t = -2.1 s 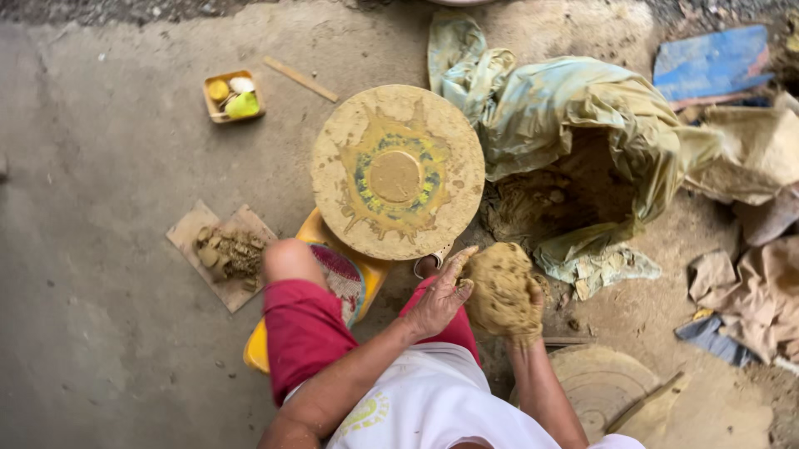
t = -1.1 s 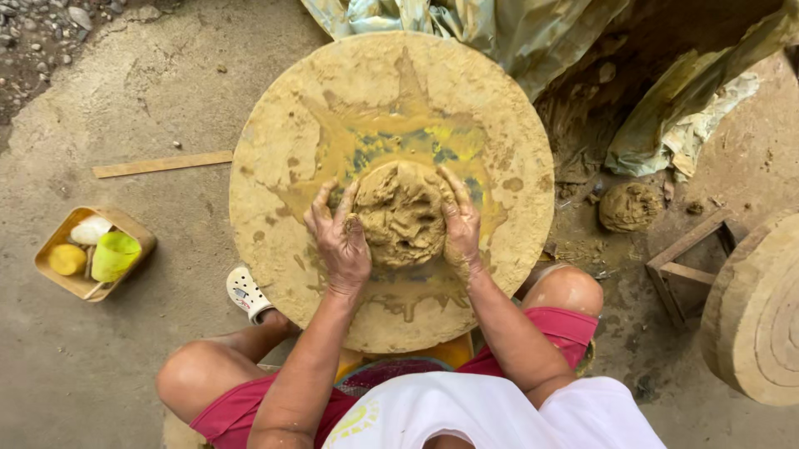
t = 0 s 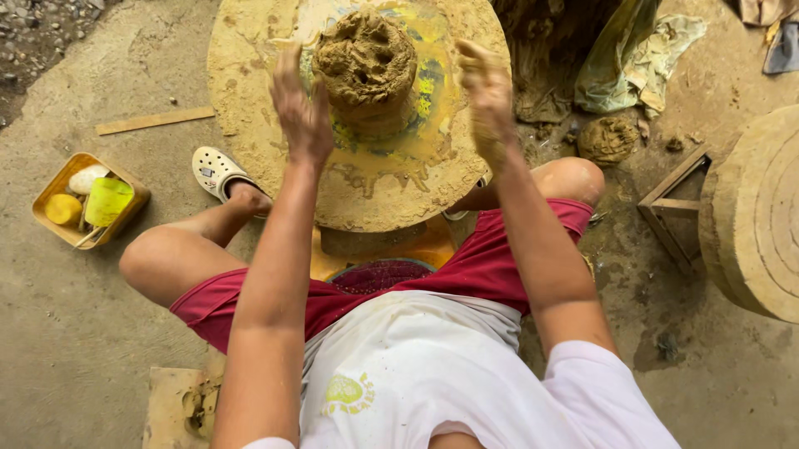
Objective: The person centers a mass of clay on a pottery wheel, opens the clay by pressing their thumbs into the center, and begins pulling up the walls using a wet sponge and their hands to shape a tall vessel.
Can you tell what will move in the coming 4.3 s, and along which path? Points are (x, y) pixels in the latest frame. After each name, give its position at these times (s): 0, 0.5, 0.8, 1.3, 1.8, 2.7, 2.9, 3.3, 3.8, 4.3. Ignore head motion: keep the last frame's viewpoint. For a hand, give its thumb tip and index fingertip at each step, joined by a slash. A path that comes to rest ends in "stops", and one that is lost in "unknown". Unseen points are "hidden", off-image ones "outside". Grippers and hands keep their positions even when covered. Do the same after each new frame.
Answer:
lump of brown clay: (366, 69) (363, 67) (360, 58) (360, 58) (360, 58) (356, 56) (351, 65) (363, 65) (367, 81) (362, 95)
round pottery wheel with yellow and blue center: (362, 85) (362, 85) (349, 78) (350, 69) (351, 74) (343, 73) (343, 73) (365, 74) (367, 95) (367, 107)
left hand: (319, 84)/(297, 49) (346, 68)/(317, 40) (242, 95)/(174, 90) (291, 176)/(257, 186) (220, 103)/(198, 110) (375, 84)/(328, 39) (299, 88)/(261, 48) (267, 136)/(233, 134) (357, 224)/(356, 221) (365, 234)/(366, 230)
right hand: (469, 61)/(464, 41) (382, 57)/(381, 22) (470, 1)/outside (466, 19)/(459, 10) (463, 21)/(456, 17) (368, 57)/(378, 22) (367, 43)/(370, 11) (343, 45)/(343, 1) outside outside

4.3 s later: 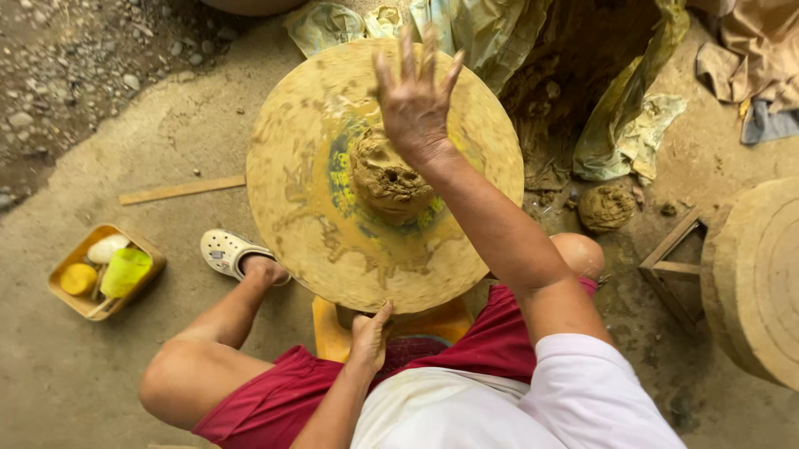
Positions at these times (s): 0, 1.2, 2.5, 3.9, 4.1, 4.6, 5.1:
lump of brown clay: (391, 175) (399, 175) (393, 171) (377, 150) (380, 154) (382, 160) (372, 163)
round pottery wheel with yellow and blue center: (385, 176) (391, 181) (383, 179) (375, 158) stops
left hand: (383, 299)/(382, 294) (397, 311)/(408, 309) (289, 276)/(299, 266) (276, 204)/(255, 211) (276, 204)/(257, 209) (277, 205)/(251, 209) (270, 195)/(251, 197)
right hand: (391, 82)/(390, 53) (390, 95)/(391, 55) (399, 101)/(430, 62) (402, 145)/(391, 140) (420, 152)/(387, 146) (403, 146)/(413, 155) (395, 185)/(388, 190)

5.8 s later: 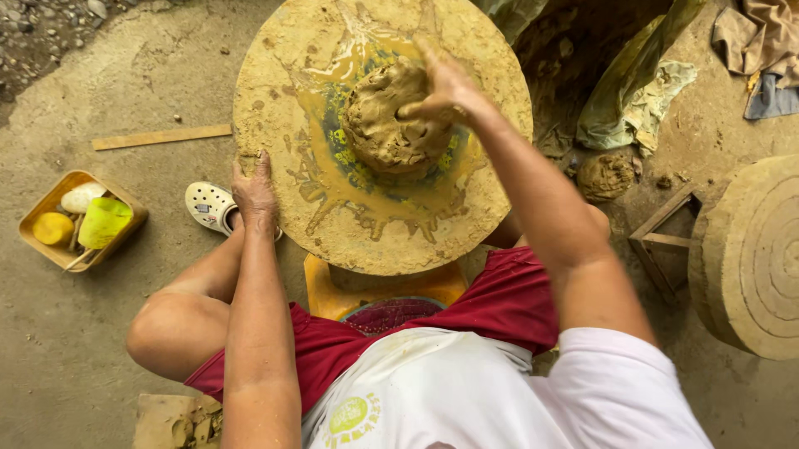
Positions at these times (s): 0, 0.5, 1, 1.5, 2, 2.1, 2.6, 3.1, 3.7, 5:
left hand: (268, 153)/(249, 151) (270, 173)/(254, 172) (302, 217)/(277, 220) (285, 212)/(275, 210) (294, 228)/(281, 231) (289, 222)/(287, 223) (327, 239)/(305, 240) (319, 245)/(312, 244) (303, 239)/(302, 232) (293, 233)/(292, 230)
right hand: (411, 120)/(415, 46) (401, 115)/(412, 65) (402, 101)/(406, 76) (399, 120)/(421, 74) (398, 127)/(430, 51) (395, 128)/(437, 58) (410, 119)/(420, 52) (409, 111)/(417, 80) (401, 127)/(427, 68) (401, 130)/(426, 48)

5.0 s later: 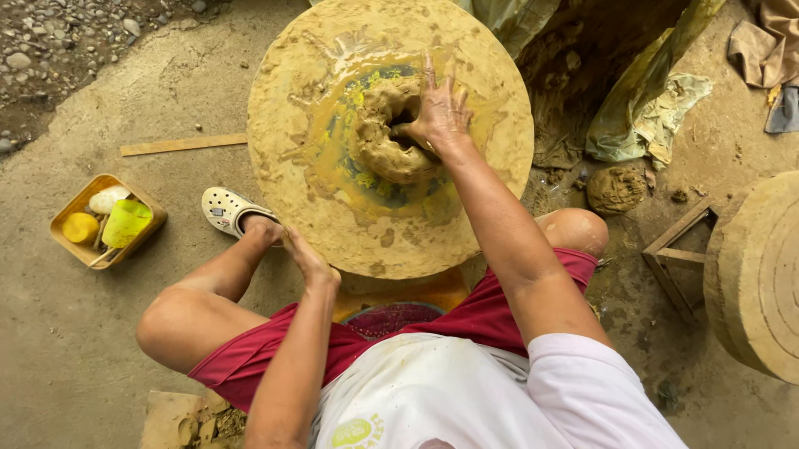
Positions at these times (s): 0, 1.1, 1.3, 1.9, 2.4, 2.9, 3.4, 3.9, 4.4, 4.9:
left hand: (298, 231)/(299, 228) (339, 257)/(339, 254) (376, 264)/(385, 264) (401, 265)/(402, 263) (326, 238)/(305, 239) (310, 230)/(294, 228) (306, 220)/(283, 222) (289, 201)/(264, 201) (281, 186)/(270, 184) (278, 180)/(268, 176)
right hand: (404, 132)/(428, 52) (417, 116)/(414, 74) (417, 110)/(402, 67) (421, 110)/(409, 67) (412, 128)/(406, 59) (417, 130)/(394, 136) (408, 139)/(401, 129) (429, 107)/(428, 111) (404, 136)/(397, 132) (403, 131)/(401, 128)

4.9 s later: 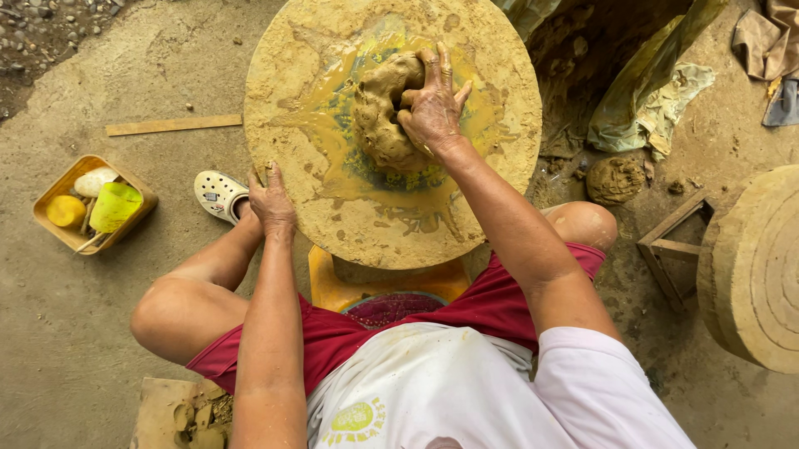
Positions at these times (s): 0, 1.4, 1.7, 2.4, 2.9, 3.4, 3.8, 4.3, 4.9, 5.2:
lump of brown clay: (398, 112) (414, 122) (403, 114) (406, 119) stops
left hand: (275, 164)/(264, 160) (270, 151)/(265, 151) (271, 157)/(265, 155) (300, 213)/(285, 208) (374, 259)/(378, 256) (396, 256)/(362, 259) (456, 295)/(454, 281) (298, 178)/(243, 183) (439, 290)/(438, 287) (445, 299)/(445, 287)
right hand: (405, 116)/(403, 113) (435, 122)/(437, 48) (406, 129)/(442, 30) (416, 108)/(420, 46) (429, 101)/(419, 55) (438, 95)/(423, 47) (453, 97)/(424, 34) (439, 117)/(433, 35) (449, 104)/(428, 31) (439, 103)/(430, 30)

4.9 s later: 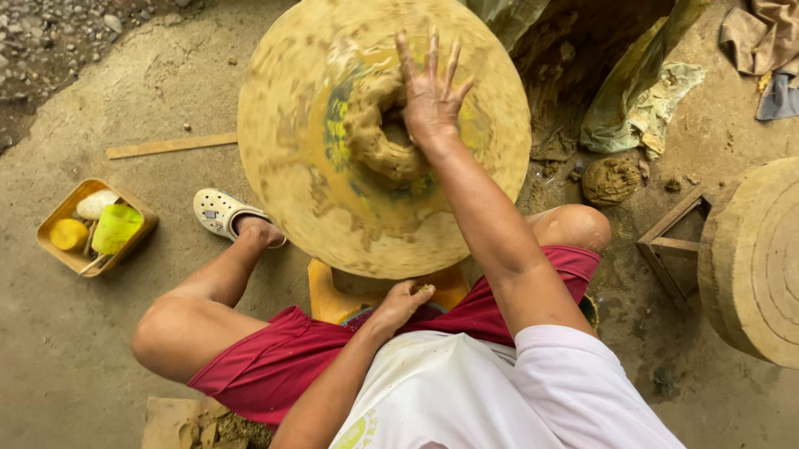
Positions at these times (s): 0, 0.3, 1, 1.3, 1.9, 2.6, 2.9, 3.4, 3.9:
lump of brown clay: (391, 127) (391, 126) (403, 121) (407, 123) (414, 122) (416, 120) (454, 152) stops
clay-soaked sponge cloth strip: hidden hidden hidden hidden hidden hidden outside outside (636, 312)
left hand: (432, 289)/(432, 287) (436, 296)/(437, 285) (359, 247)/(364, 274) (438, 291)/(431, 279) (436, 291)/(432, 280) (435, 285)/(431, 276) (428, 287)/(423, 273) (403, 291)/(407, 269) (401, 296)/(404, 273)
right hand: (429, 107)/(402, 37) (420, 106)/(405, 37) (447, 160)/(446, 141) (442, 164)/(444, 141) (438, 163)/(444, 139) (428, 173)/(440, 154) (451, 179)/(453, 177) (677, 161)/(696, 138) (638, 301)/(645, 298)

